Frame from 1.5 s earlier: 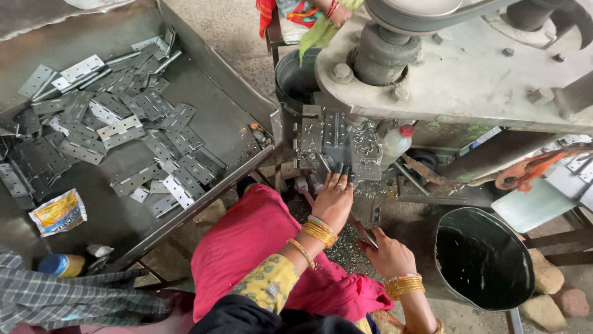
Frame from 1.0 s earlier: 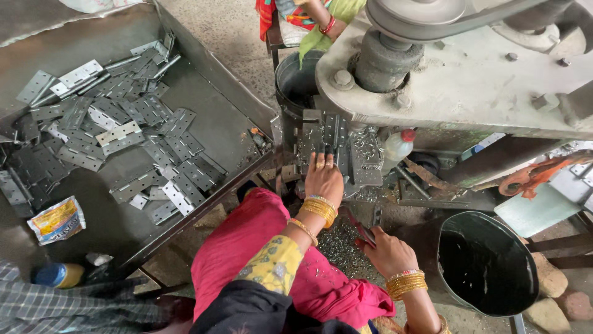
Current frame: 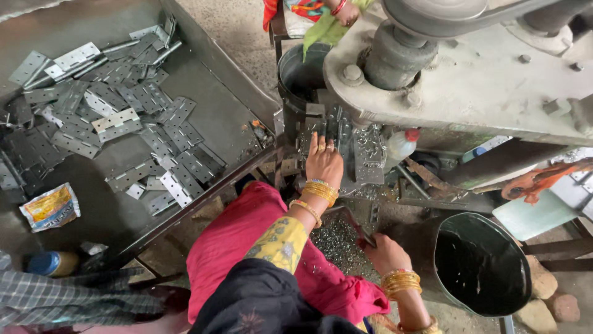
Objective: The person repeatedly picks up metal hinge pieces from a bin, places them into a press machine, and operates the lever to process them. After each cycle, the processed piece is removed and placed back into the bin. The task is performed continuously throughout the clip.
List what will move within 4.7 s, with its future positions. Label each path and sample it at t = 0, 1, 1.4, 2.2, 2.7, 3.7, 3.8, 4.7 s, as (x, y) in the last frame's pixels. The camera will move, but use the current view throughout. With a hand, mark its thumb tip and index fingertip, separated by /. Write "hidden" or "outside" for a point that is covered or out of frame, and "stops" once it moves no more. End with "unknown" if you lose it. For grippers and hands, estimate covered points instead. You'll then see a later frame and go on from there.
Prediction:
bent metal press lever: (359, 230) (357, 243) (361, 231) (356, 235) (351, 232) (356, 232) (353, 239) (378, 237)
steel hinge: (337, 135) (337, 134) (344, 177) (333, 160) (332, 157) (335, 138) (333, 138) (336, 127)
left hand: (334, 160)/(331, 153) (336, 148)/(334, 143) (339, 191)/(340, 181) (336, 189)/(332, 181) (334, 181)/(331, 177) (333, 166)/(330, 162) (336, 161)/(333, 153) (188, 129)/(173, 122)
right hand: (361, 251)/(370, 256) (352, 258)/(360, 260) (375, 229)/(383, 224) (367, 250)/(374, 231) (355, 250)/(363, 252) (356, 250)/(365, 254) (352, 249)/(363, 252) (406, 228)/(412, 226)

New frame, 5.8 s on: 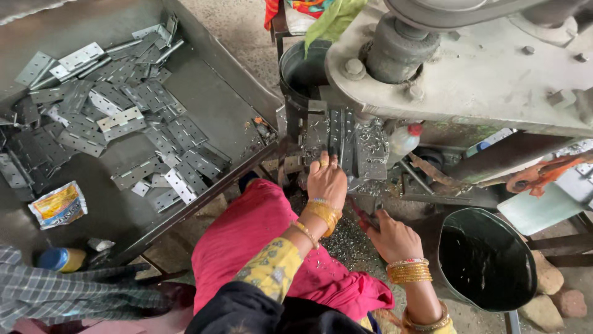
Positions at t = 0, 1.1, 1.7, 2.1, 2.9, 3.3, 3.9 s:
bent metal press lever: (359, 213) (360, 230) (359, 220) (361, 223) (360, 213) (358, 232) (358, 231)
steel hinge: (337, 158) (340, 142) (339, 120) (345, 142) (334, 158) (336, 150) (338, 135)
left hand: (336, 183)/(334, 172) (337, 165)/(334, 155) (337, 169)/(336, 152) (341, 169)/(336, 154) (335, 181)/(334, 172) (338, 169)/(336, 164) (339, 154)/(335, 146)
right hand: (368, 229)/(381, 220) (359, 243)/(370, 249) (362, 243)/(372, 246) (378, 230)/(389, 219) (369, 225)/(382, 222) (361, 246)/(370, 247) (361, 242)/(370, 248)

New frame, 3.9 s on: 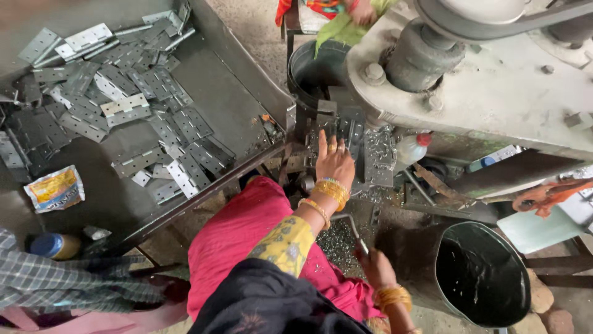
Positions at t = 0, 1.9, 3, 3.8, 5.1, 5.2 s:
bent metal press lever: (357, 236) (371, 229) (354, 235) (357, 223) (365, 232) (365, 232)
steel hinge: (347, 137) (344, 118) (344, 118) (344, 118) hidden hidden
steel hinge: hidden (180, 132) (344, 159) (344, 137) (347, 184) (362, 175)
left hand: (345, 157)/(341, 148) (171, 136)/(172, 137) (341, 179)/(339, 173) (340, 171)/(338, 167) (340, 195)/(341, 182) (352, 183)/(354, 171)
right hand: (358, 247)/(367, 254) (397, 232)/(405, 225) (360, 248)/(368, 247) (361, 247)/(369, 247) (389, 227)/(398, 219) (385, 224)/(394, 217)

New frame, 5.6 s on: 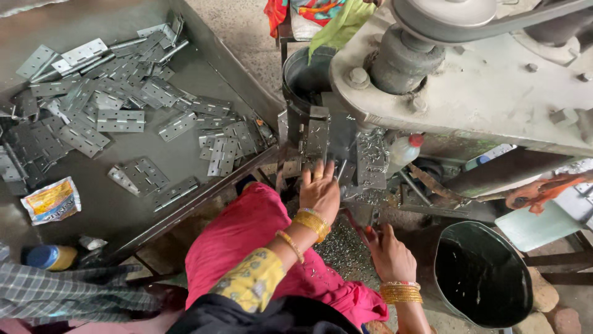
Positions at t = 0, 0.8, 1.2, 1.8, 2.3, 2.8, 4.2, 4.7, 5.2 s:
bent metal press lever: (358, 228) (356, 236) (357, 231) (354, 227) (367, 238) (359, 232) (358, 241) (359, 233) (355, 241)
steel hinge: (335, 171) (341, 146) (340, 134) (338, 128) (340, 131) (340, 131) (340, 131) hidden hidden
steel hinge: (222, 157) (222, 157) (222, 157) (222, 157) (212, 147) (338, 166) (338, 159) (339, 138) (341, 140)
left hand: (334, 186)/(333, 181) (338, 172)/(336, 162) (337, 162)/(335, 153) (331, 167)/(326, 148) (222, 161)/(208, 154) (345, 201)/(346, 183) (338, 179)/(335, 175) (336, 165)/(333, 164) (340, 156)/(338, 151)
right hand: (369, 233)/(382, 227) (368, 236)/(371, 252) (370, 238)/(373, 255) (363, 244)/(364, 253) (390, 232)/(391, 233) (370, 241)/(377, 233) (371, 242)/(373, 264) (372, 244)/(371, 268) (368, 244)/(374, 261)

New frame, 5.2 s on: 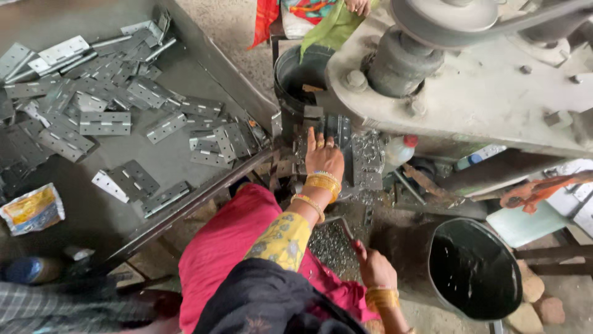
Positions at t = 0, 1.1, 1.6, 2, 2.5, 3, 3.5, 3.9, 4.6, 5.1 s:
bent metal press lever: (348, 234) (360, 232) (352, 221) (354, 221) (348, 234) (349, 221) (367, 225) (367, 225) (358, 227) (356, 220)
steel hinge: (335, 133) (336, 144) (328, 150) (332, 133) (334, 130) (337, 118) (338, 124) stops
steel hinge: hidden hidden hidden hidden hidden hidden (224, 128) (225, 125) (339, 164) (332, 155)
left hand: (334, 150)/(332, 144) (347, 161)/(345, 160) (330, 175)/(327, 169) (329, 167)/(328, 164) (332, 151)/(327, 144) (330, 168)/(327, 143) (241, 126)/(232, 104) (233, 126)/(226, 113) (342, 187)/(338, 170) (335, 170)/(328, 161)
right hand: (362, 237)/(367, 254) (381, 219)/(381, 221) (366, 228)/(370, 224) (369, 231)/(371, 245) (359, 233)/(365, 249) (354, 233)/(358, 253) (398, 214)/(398, 212) (394, 212)/(394, 213) (375, 220)/(378, 220) (372, 218)/(375, 216)

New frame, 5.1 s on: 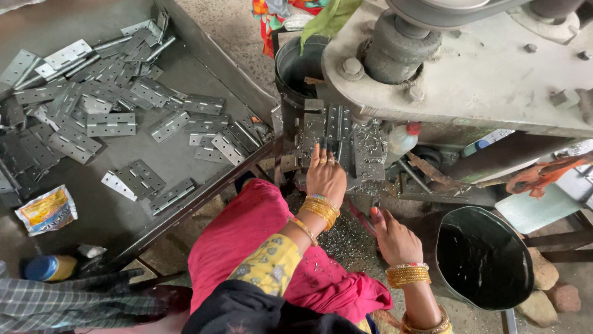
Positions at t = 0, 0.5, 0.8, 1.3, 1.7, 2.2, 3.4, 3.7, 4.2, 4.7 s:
bent metal press lever: (361, 219) (358, 227) (356, 231) (358, 223) (358, 233) (356, 237) (356, 232) (353, 231) (362, 231) (358, 225)
steel hinge: (335, 155) (334, 154) (336, 160) (337, 156) (340, 159) (338, 159) (334, 137) (337, 127) (339, 156) (331, 169)
left hand: (338, 170)/(331, 161) (336, 178)/(327, 169) (337, 180)/(329, 170) (334, 176)/(327, 169) (337, 178)/(331, 168) (336, 175)/(330, 166) (330, 155)/(327, 150) (331, 146)/(329, 139) (350, 175)/(353, 164) (331, 185)/(329, 177)
right hand: (377, 217)/(381, 215) (372, 232)/(373, 252) (370, 230)/(373, 249) (372, 229)/(375, 247) (372, 232)/(373, 253) (371, 240)/(373, 260) (367, 235)/(369, 251) (357, 235)/(361, 252) (396, 218)/(384, 223) (375, 220)/(378, 220)

